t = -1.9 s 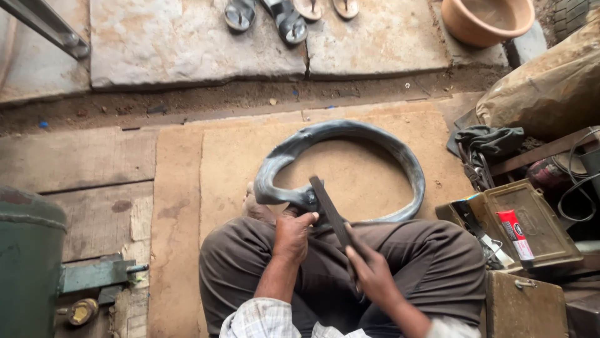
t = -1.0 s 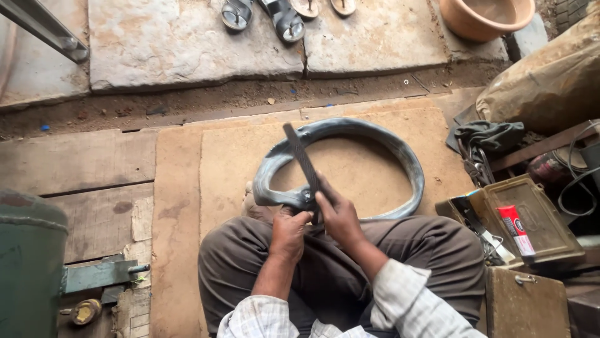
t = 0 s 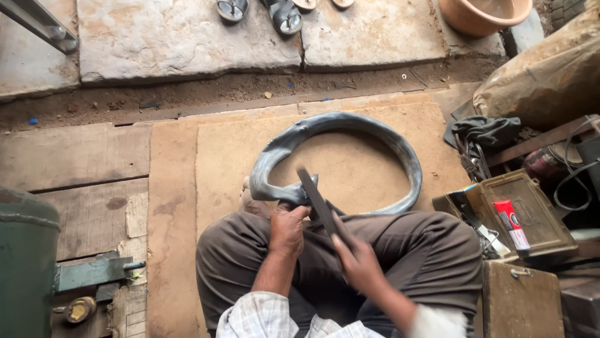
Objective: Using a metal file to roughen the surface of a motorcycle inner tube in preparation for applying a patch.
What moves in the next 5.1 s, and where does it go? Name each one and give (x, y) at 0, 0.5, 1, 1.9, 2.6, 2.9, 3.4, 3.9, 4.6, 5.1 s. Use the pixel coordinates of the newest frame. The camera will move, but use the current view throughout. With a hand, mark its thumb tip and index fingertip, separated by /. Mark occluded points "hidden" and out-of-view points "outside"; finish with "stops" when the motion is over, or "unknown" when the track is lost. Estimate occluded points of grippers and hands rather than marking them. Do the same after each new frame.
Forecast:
long metal file: (323, 213) (333, 223) (329, 210) (309, 186) (311, 168) (331, 220) (327, 209) (313, 183) (325, 192) (314, 172)
right hand: (335, 240)/(334, 215) (344, 249)/(342, 223) (344, 239)/(342, 214) (324, 211)/(323, 191) (322, 188)/(324, 164) (345, 251)/(343, 225) (344, 237)/(342, 212) (326, 217)/(328, 190) (339, 226)/(339, 198) (326, 209)/(328, 179)

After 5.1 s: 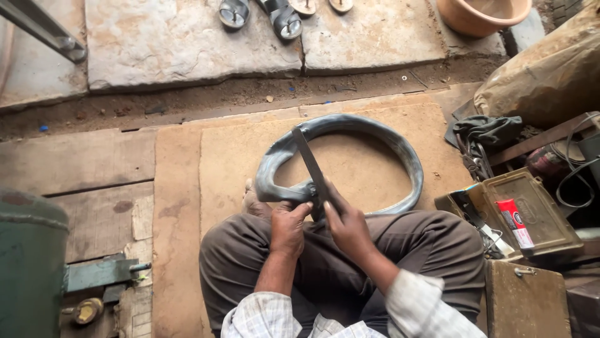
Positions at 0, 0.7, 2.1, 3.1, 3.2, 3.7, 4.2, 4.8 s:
long metal file: (314, 172) (326, 203) (326, 210) (388, 167) (375, 158) (319, 190) (307, 199) (312, 214)
left hand: (310, 203)/(310, 194) (311, 202)/(311, 196) (311, 201)/(313, 199) (288, 186)/(301, 186) (287, 185)/(300, 187) (288, 185)/(299, 188) (288, 188)/(296, 197) (288, 189)/(296, 199)
right hand: (326, 208)/(327, 179) (340, 235)/(339, 208) (336, 242)/(337, 211) (397, 182)/(384, 164) (400, 188)/(361, 183) (332, 224)/(328, 221) (324, 234)/(325, 204) (329, 245)/(328, 217)

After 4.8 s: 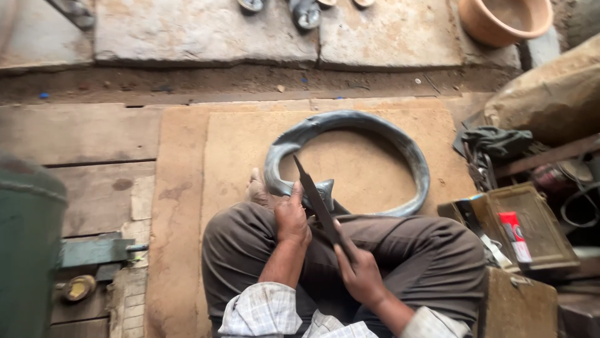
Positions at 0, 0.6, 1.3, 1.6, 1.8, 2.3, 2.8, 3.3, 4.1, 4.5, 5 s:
long metal file: (322, 211) (319, 205) (342, 221) (371, 201) (424, 157) (333, 193) (337, 219) (331, 189) (327, 182) (332, 205) (317, 153)
left hand: (296, 184)/(303, 194) (298, 184)/(306, 197) (297, 182)/(304, 196) (286, 177)/(299, 183) (294, 181)/(302, 181) (314, 195)/(309, 180) (314, 198)/(310, 185) (313, 198)/(311, 184) (318, 198)/(314, 181) (316, 199)/(308, 183) (316, 199)/(314, 186)
right hand: (336, 244)/(337, 216) (337, 240)/(340, 210) (348, 255)/(354, 235) (370, 211)/(360, 206) (386, 202)/(412, 169) (350, 226)/(340, 217) (358, 255)/(356, 228) (350, 226)/(354, 198) (345, 219)/(346, 200) (362, 241)/(354, 219) (333, 188)/(328, 169)

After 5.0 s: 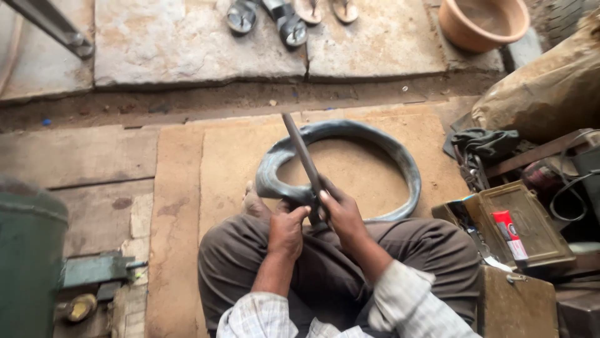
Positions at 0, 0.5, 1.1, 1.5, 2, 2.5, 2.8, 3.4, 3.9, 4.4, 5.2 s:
long metal file: (307, 162) (300, 180) (307, 193) (332, 222) (315, 174) (300, 161) (331, 222) (331, 218) (315, 173) (301, 166) (311, 183)
right hand: (323, 195)/(319, 178) (318, 215)/(313, 199) (328, 232)/(324, 212) (356, 260)/(348, 240) (334, 210)/(330, 193) (316, 192)/(314, 175) (352, 256)/(347, 237) (356, 253)/(348, 236) (330, 206)/(327, 190) (319, 197)/(317, 180) (333, 216)/(325, 201)

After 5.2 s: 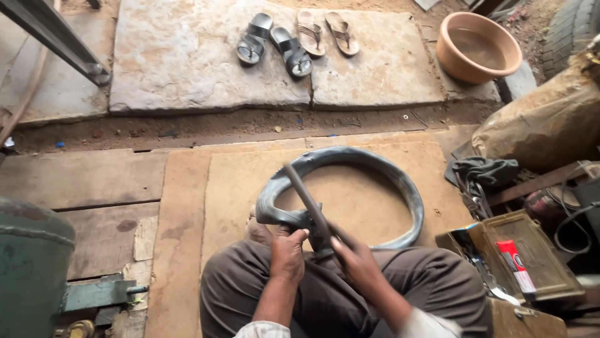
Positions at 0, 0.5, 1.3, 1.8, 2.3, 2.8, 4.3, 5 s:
long metal file: (312, 207) (305, 186) (327, 228) (313, 190) (305, 199) (355, 201) (317, 217) (319, 217)
left hand: (306, 230)/(303, 214) (305, 232)/(305, 218) (307, 231)/(304, 215) (310, 231)/(308, 217) (310, 230)/(308, 215) (296, 215)/(302, 210) (283, 210)/(297, 208) (285, 207)/(295, 204)
right hand: (333, 241)/(326, 226) (320, 222)/(316, 206) (352, 265)/(346, 246) (328, 224)/(326, 206) (324, 233)/(320, 212) (358, 229)/(357, 224) (337, 238)/(333, 246) (336, 235)/(330, 247)

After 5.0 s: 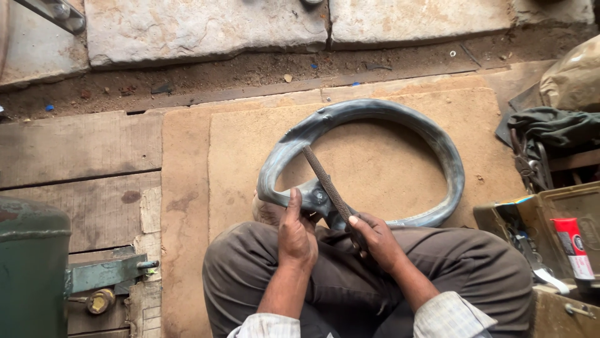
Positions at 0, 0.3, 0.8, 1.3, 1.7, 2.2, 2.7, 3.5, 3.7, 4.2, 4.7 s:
grey rubber inner tube: (311, 195) (314, 197) (316, 199) (318, 201) (313, 200) (313, 199) (320, 203) (317, 200) (322, 205) (320, 202) (317, 199)
long metal file: (334, 195) (336, 192) (353, 218) (332, 168) (340, 218) (354, 237) (351, 209) (344, 216) (339, 163) (338, 189) (347, 220)
left hand: (292, 191)/(305, 184) (330, 213)/(328, 200) (332, 216)/(330, 202) (331, 216)/(330, 201) (330, 216)/(331, 206) (330, 215)/(329, 201) (332, 219)/(331, 203) (332, 215)/(332, 212) (336, 222)/(339, 211) (334, 218)/(338, 209) (333, 217)/(335, 208)
right hand: (353, 218)/(347, 228) (354, 218)/(346, 226) (370, 250)/(367, 222) (342, 205)/(343, 182) (352, 254)/(350, 228) (373, 275)/(371, 250) (365, 247)/(365, 224) (357, 260)/(356, 234) (347, 199)/(349, 175) (347, 227)/(345, 201) (361, 259)/(359, 235)

